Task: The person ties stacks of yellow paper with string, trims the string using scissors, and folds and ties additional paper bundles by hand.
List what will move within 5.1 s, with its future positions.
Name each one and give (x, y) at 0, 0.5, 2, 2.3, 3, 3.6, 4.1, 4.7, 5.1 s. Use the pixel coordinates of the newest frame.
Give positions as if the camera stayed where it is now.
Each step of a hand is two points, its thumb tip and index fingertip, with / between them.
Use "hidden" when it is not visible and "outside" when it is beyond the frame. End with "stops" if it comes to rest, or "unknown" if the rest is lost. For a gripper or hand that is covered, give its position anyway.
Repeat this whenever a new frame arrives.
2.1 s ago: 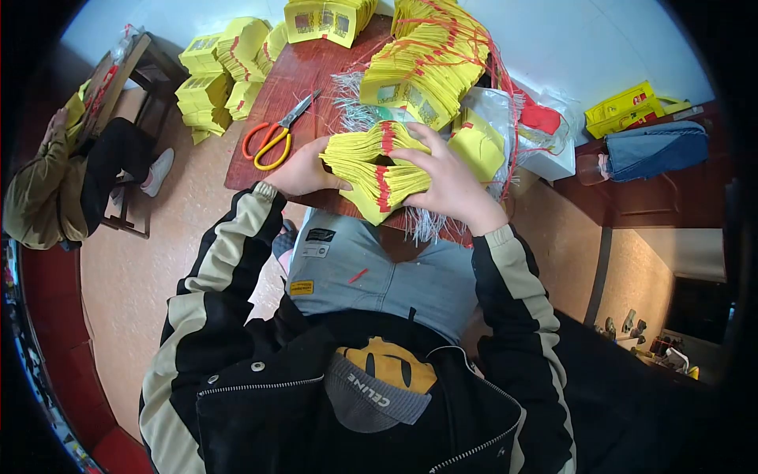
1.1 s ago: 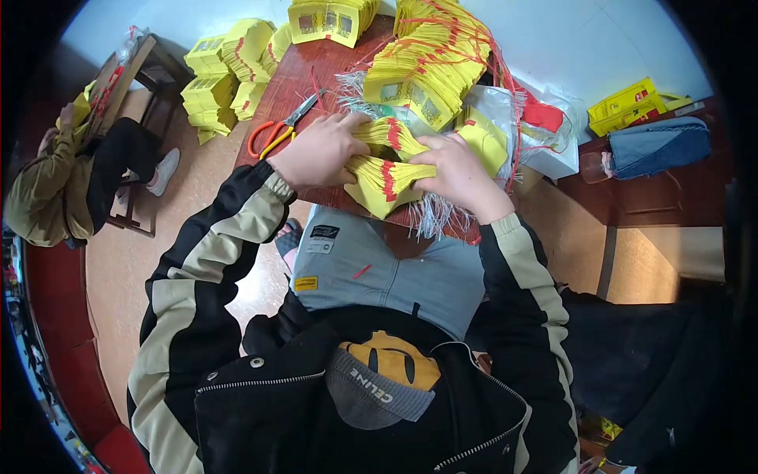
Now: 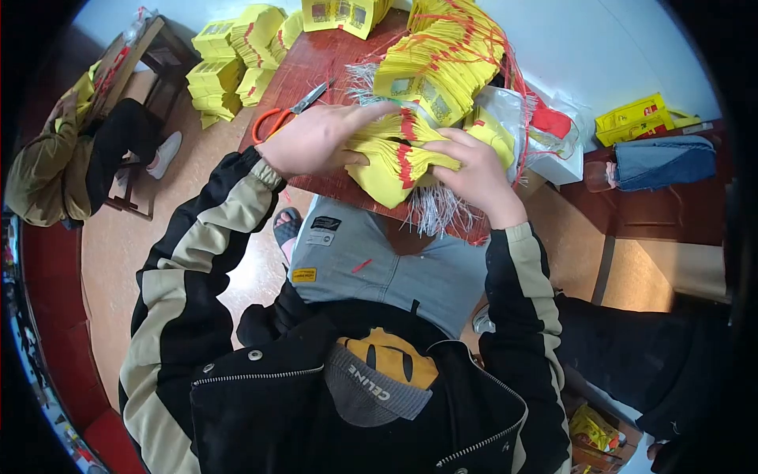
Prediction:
left hand: (359, 165)/(393, 115) (357, 172)/(369, 115) (385, 178)/(366, 138) (382, 172)/(362, 134) (365, 158)/(366, 117) (362, 165)/(367, 128) (365, 158)/(368, 117) (359, 148)/(369, 122) (356, 146)/(371, 120)
right hand: (436, 172)/(429, 150) (422, 178)/(428, 137) (424, 133)/(423, 107) (425, 130)/(426, 102) (426, 172)/(434, 141) (420, 176)/(431, 150) (420, 173)/(429, 147) (422, 180)/(436, 134) (402, 193)/(401, 153)

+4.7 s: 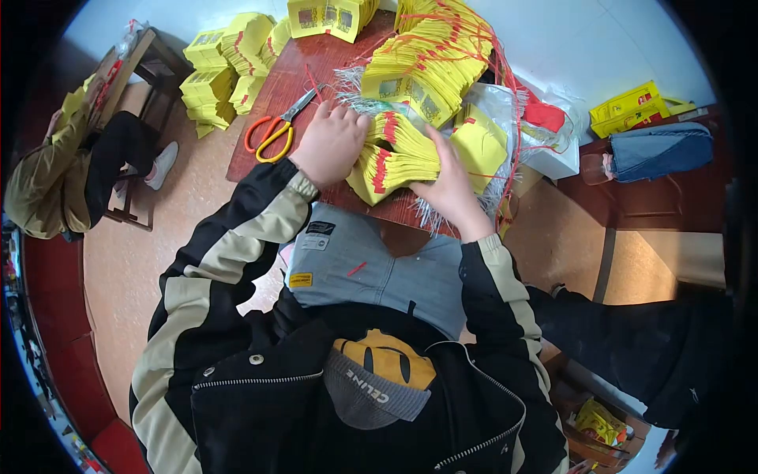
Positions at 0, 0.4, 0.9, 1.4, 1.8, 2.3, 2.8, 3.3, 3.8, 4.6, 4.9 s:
red plastic string: hidden hidden hidden hidden hidden (444, 170) (367, 113) (424, 87) (389, 97) (403, 193) (407, 226)
left hand: (348, 153)/(357, 126) (345, 151)/(359, 124) (349, 167)/(359, 125) (356, 174)/(365, 127) (354, 176)/(362, 135) (355, 175)/(364, 134) (354, 173)/(369, 133) (356, 173)/(363, 140) (354, 173)/(364, 141) (357, 177)/(361, 140) (366, 179)/(363, 138)
right hand: (412, 181)/(424, 134) (393, 195)/(389, 155) (376, 191)/(384, 159) (396, 188)/(391, 148) (440, 155)/(434, 143) (440, 153)/(437, 169) (379, 118)/(370, 121) (497, 64)/(475, 65) (447, 126)/(422, 102) (448, 190)/(450, 189) (397, 223)/(410, 223)

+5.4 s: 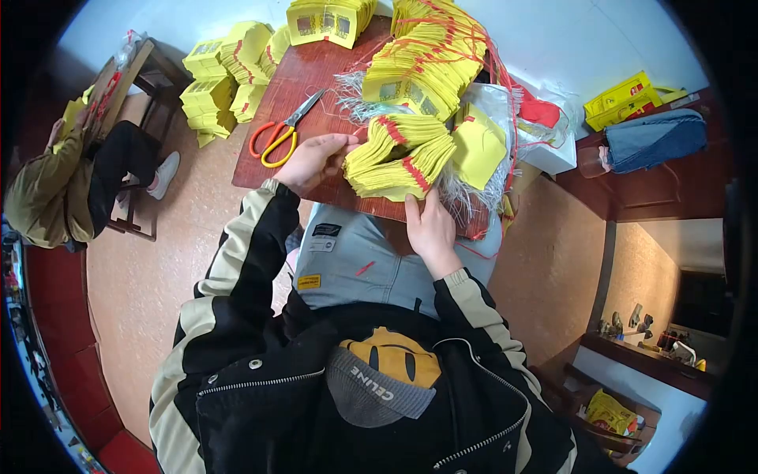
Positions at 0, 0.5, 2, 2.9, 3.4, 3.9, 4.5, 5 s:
bundle of folded yellow papers: (399, 155) (397, 156) (381, 141) stops
red plastic string: (359, 136) (352, 168) (393, 196) (398, 200) (398, 200) (402, 201) (395, 199) (394, 201)
left hand: (341, 134)/(356, 140) (345, 175)/(350, 187) (389, 198)/(392, 206) (394, 198)/(402, 205) (393, 198)/(393, 207) (393, 199)/(397, 200) (388, 199)/(385, 210) (390, 196)/(381, 202)
right hand: (409, 197)/(424, 196) (410, 193)/(410, 197) (402, 202)/(400, 209) (391, 216)/(398, 222) (411, 205)/(414, 203) (412, 206)/(410, 208) (401, 204)/(392, 207) (399, 202)/(391, 205)

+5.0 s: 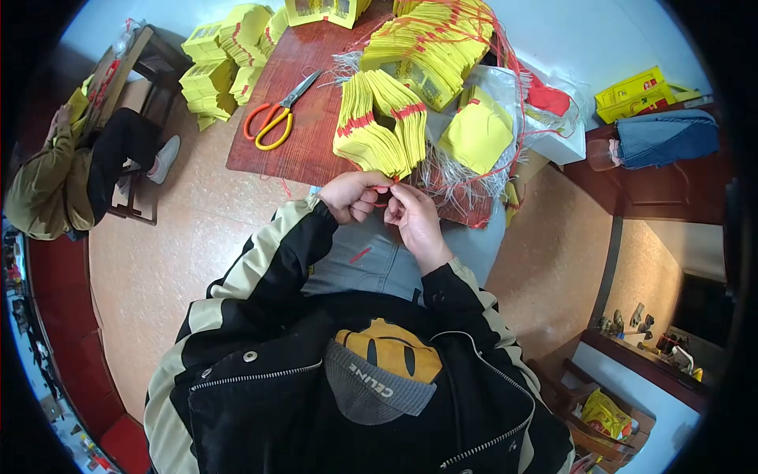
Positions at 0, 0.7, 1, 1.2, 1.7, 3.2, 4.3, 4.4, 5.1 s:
bundle of folded yellow papers: (379, 123) (380, 125) (382, 125) (382, 125) (382, 122) (368, 127) (366, 141) (370, 147) (406, 170)
red plastic string: (391, 185) (394, 185) (384, 179) (384, 180) (373, 174) (349, 172) (367, 167) (362, 152) (361, 129)
left hand: (387, 180)/(377, 187) (388, 182)/(382, 194) (377, 182)/(374, 187) (371, 180)/(364, 179) (361, 174)/(354, 166) (348, 174)/(345, 173) (347, 164)/(344, 167) (345, 164)/(343, 170) (351, 139)/(344, 162)
right hand: (396, 187)/(388, 190) (399, 187)/(397, 188) (412, 184)/(414, 188) (412, 187)/(414, 189) (398, 174)/(401, 176) (397, 185)/(394, 179) (397, 158)/(400, 154) (406, 137)/(407, 145) (403, 95)/(406, 104)

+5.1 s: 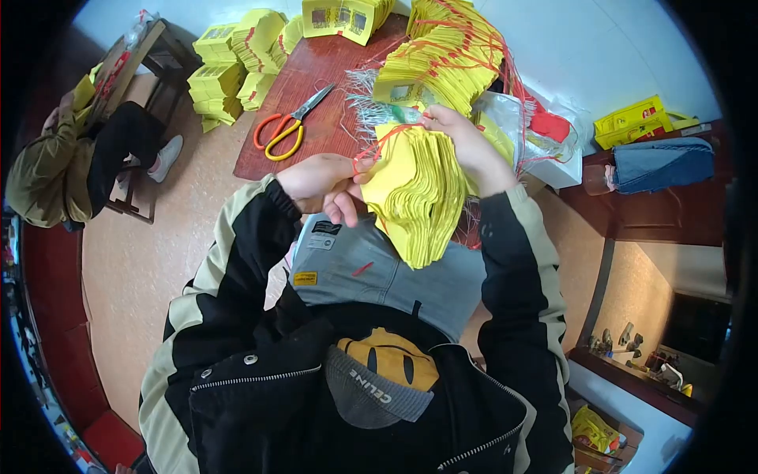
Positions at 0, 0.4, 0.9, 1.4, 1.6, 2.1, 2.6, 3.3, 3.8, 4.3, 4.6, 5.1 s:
bundle of folded yellow papers: (415, 193) (408, 186) (410, 187) (397, 176) (407, 179) (392, 161) (395, 161) (397, 160) (398, 163) (398, 170) (390, 167) (400, 166)
red plastic string: (374, 150) (365, 166) (362, 144) (369, 158) (367, 159) (352, 180) (355, 184) hidden hidden hidden hidden hidden
left hand: (365, 160)/(357, 182) (357, 182)/(366, 190) (361, 134)/(364, 139) (372, 132)/(373, 140) (370, 134)/(369, 143) (334, 140)/(337, 153) (345, 156)/(329, 167) (365, 180)/(357, 136) (366, 184)/(367, 155) (367, 193)/(373, 144) (365, 190)/(372, 140) (367, 184)/(367, 155)
right hand: (416, 120)/(418, 128) (391, 123)/(394, 129) (372, 118)/(376, 118) (388, 213)/(431, 145) (411, 223)/(447, 171) (423, 197)/(431, 167) (430, 192)/(437, 162) (434, 193)/(432, 158) (434, 192)/(437, 159) (430, 192)/(429, 155) (432, 179)/(422, 144) (432, 181)/(431, 148)

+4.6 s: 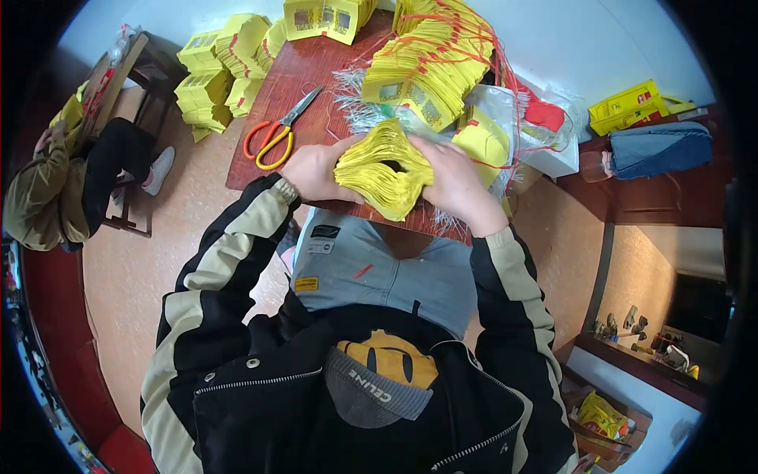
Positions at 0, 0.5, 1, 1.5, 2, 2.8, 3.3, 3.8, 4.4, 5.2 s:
bundle of folded yellow papers: (384, 169) (393, 167) (391, 160) (336, 185) (354, 194) (380, 177) (395, 166) stops
red plastic string: hidden hidden hidden hidden hidden hidden hidden hidden (346, 196) (380, 242)
bunch of silver ties in plastic wrap: (413, 126) (413, 126) (413, 126) (415, 138) (418, 101) (419, 131) stops
left hand: (359, 196)/(363, 143) (361, 189)/(359, 159) (365, 179)/(359, 152) (305, 207)/(303, 181) (319, 207)/(318, 181) (350, 193)/(350, 168) (365, 187)/(359, 164) (365, 196)/(351, 170) (349, 201)/(348, 182) (328, 187)/(330, 183)
right hand: (427, 180)/(414, 145) (427, 182)/(424, 148) (430, 176)/(427, 143) (411, 187)/(407, 170) (397, 122)/(401, 117) (404, 211)/(419, 161) (422, 191)/(430, 157) (429, 220)/(444, 207) (400, 210)/(384, 209) (405, 221)/(401, 216)

